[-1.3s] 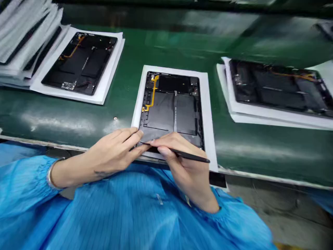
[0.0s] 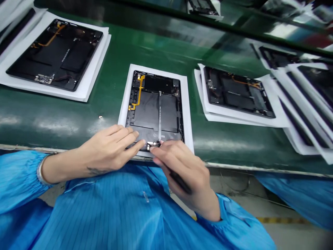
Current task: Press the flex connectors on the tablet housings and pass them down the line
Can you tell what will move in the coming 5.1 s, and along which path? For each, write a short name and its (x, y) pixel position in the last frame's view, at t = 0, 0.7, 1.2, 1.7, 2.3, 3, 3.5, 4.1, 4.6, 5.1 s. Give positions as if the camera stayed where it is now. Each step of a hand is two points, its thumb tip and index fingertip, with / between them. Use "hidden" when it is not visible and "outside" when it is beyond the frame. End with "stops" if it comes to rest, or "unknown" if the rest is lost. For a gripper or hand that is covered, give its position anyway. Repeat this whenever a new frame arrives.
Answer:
black tablet housing on white sheet: (155, 112) (155, 113) (160, 113) (60, 37) (64, 46) stops
black tablet housing on white sheet: (280, 58) (280, 58) (280, 58) (280, 58) (280, 58) outside (276, 43) (246, 19) (154, 108) (159, 114)
thin black pry tool: (174, 176) (192, 167) (208, 157) (214, 163) (190, 169) hidden hidden hidden hidden (234, 184)
left hand: (135, 148)/(143, 141) (123, 139)/(140, 139) (145, 93)/(135, 86) outside/(25, 2) (115, 95)/(127, 83) (149, 147)/(167, 139) unknown
right hand: (154, 159)/(149, 155) (166, 154)/(158, 151) (184, 144)/(176, 142) (194, 149)/(183, 151) (191, 154)/(187, 159) (247, 30)/(261, 18) (239, 52)/(249, 47) (210, 43)/(216, 35) (171, 146)/(171, 153) (257, 200)/(203, 169)

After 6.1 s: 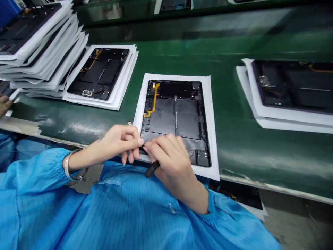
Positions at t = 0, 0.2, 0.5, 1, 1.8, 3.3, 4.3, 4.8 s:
black tablet housing on white sheet: (175, 121) (178, 120) (186, 121) (193, 120) (200, 120) (169, 121) (158, 117) (160, 116)
thin black pry tool: (155, 167) (158, 163) (158, 164) (159, 171) (158, 169) (171, 161) hidden hidden
left hand: (149, 142)/(138, 146) (141, 141)/(142, 139) (143, 145)/(143, 145) (137, 149)/(142, 148) (143, 143)/(143, 145) (137, 152)/(146, 136) (141, 152)/(149, 133) (142, 153)/(150, 133)
right hand: (150, 146)/(146, 152) (153, 146)/(147, 152) (153, 145)/(146, 153) (153, 150)/(145, 150) (151, 147)/(148, 148) (156, 168)/(157, 129) (155, 152)/(144, 146) (145, 153)/(144, 150)

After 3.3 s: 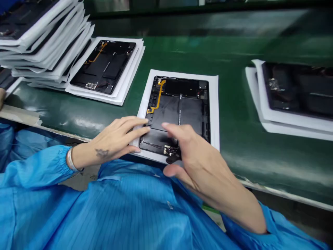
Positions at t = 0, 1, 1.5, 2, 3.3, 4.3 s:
black tablet housing on white sheet: (177, 117) (134, 110) (148, 110) (162, 117) (168, 115) (168, 114)
thin black pry tool: (174, 158) hidden hidden (231, 186) (191, 192) (193, 166)
left hand: (139, 148)/(148, 133) (142, 148)/(152, 129) (143, 149)/(152, 130) (131, 140)/(140, 128) (135, 145)/(148, 142) (132, 145)/(146, 144)
right hand: (159, 164)/(161, 125) (156, 149)/(146, 142) (147, 149)/(146, 146) (195, 164)/(177, 135) (172, 162)/(164, 154) (166, 153)/(159, 151)

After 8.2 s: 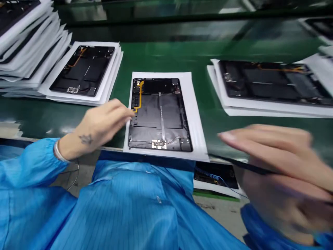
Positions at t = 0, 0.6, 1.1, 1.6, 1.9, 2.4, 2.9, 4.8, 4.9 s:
black tablet housing on white sheet: (159, 113) (157, 112) (158, 110) (160, 113) (159, 113) (158, 112) (155, 112) (145, 114) (146, 115)
thin black pry tool: (245, 165) (174, 157) (145, 154) (143, 156) (149, 161) (141, 164) (153, 151) (201, 148) (177, 159)
left hand: (132, 123)/(135, 120) (131, 146)/(129, 148) (129, 136)/(130, 135) (131, 136)/(131, 137) (128, 136)/(129, 138) (126, 142)/(129, 141) (122, 149)/(132, 142) (118, 141)/(126, 129) (118, 143)/(128, 135)
right hand: (264, 167)/(212, 139) (145, 143)/(134, 139) (139, 138)/(136, 145) (139, 137)/(136, 145) (141, 143)/(134, 137) (140, 145)/(133, 141) (140, 163)/(135, 128) (176, 140)/(159, 121) (174, 158)/(152, 138)

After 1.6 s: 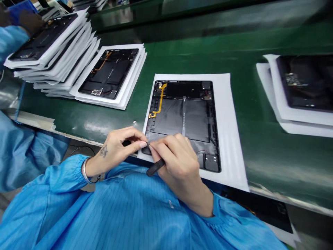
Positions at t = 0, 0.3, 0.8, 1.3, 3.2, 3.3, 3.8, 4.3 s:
black tablet housing on white sheet: (183, 124) (181, 123) (180, 122) (176, 123) (163, 123) (165, 124) (168, 121) (163, 118)
thin black pry tool: (158, 166) (164, 173) (154, 174) (169, 164) (237, 178) (200, 183) (189, 202) (199, 197)
left hand: (146, 143)/(146, 143) (143, 142)/(144, 144) (141, 148)/(143, 147) (135, 155)/(147, 148) (132, 145)/(141, 133) (132, 147)/(143, 140) (137, 150)/(147, 146) (132, 146)/(149, 143)
right hand: (155, 144)/(151, 152) (156, 151)/(149, 143) (155, 154)/(147, 147) (153, 175)/(151, 135) (200, 159)/(181, 132) (196, 182)/(169, 150) (172, 170)/(163, 161) (166, 167)/(159, 162)

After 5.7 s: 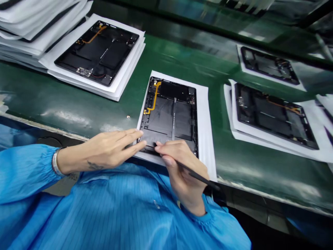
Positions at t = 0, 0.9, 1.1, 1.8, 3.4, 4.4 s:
black tablet housing on white sheet: (170, 119) (172, 118) (173, 118) (173, 120) (98, 45) (98, 45)
black tablet housing on white sheet: (269, 65) (269, 65) (269, 65) (269, 65) (269, 65) (301, 28)
thin black pry tool: (191, 173) (200, 166) (194, 170) (194, 190) (217, 149) (181, 136)
left hand: (129, 148)/(144, 143) (128, 145)/(141, 143) (133, 144)/(143, 144) (142, 148)/(153, 147) (130, 14)/(138, 2) (236, 36)/(230, 36)
right hand: (162, 153)/(154, 151) (172, 153)/(165, 155) (173, 158)/(167, 160) (168, 166)/(164, 162) (204, 144)/(194, 148) (168, 141)/(173, 139)

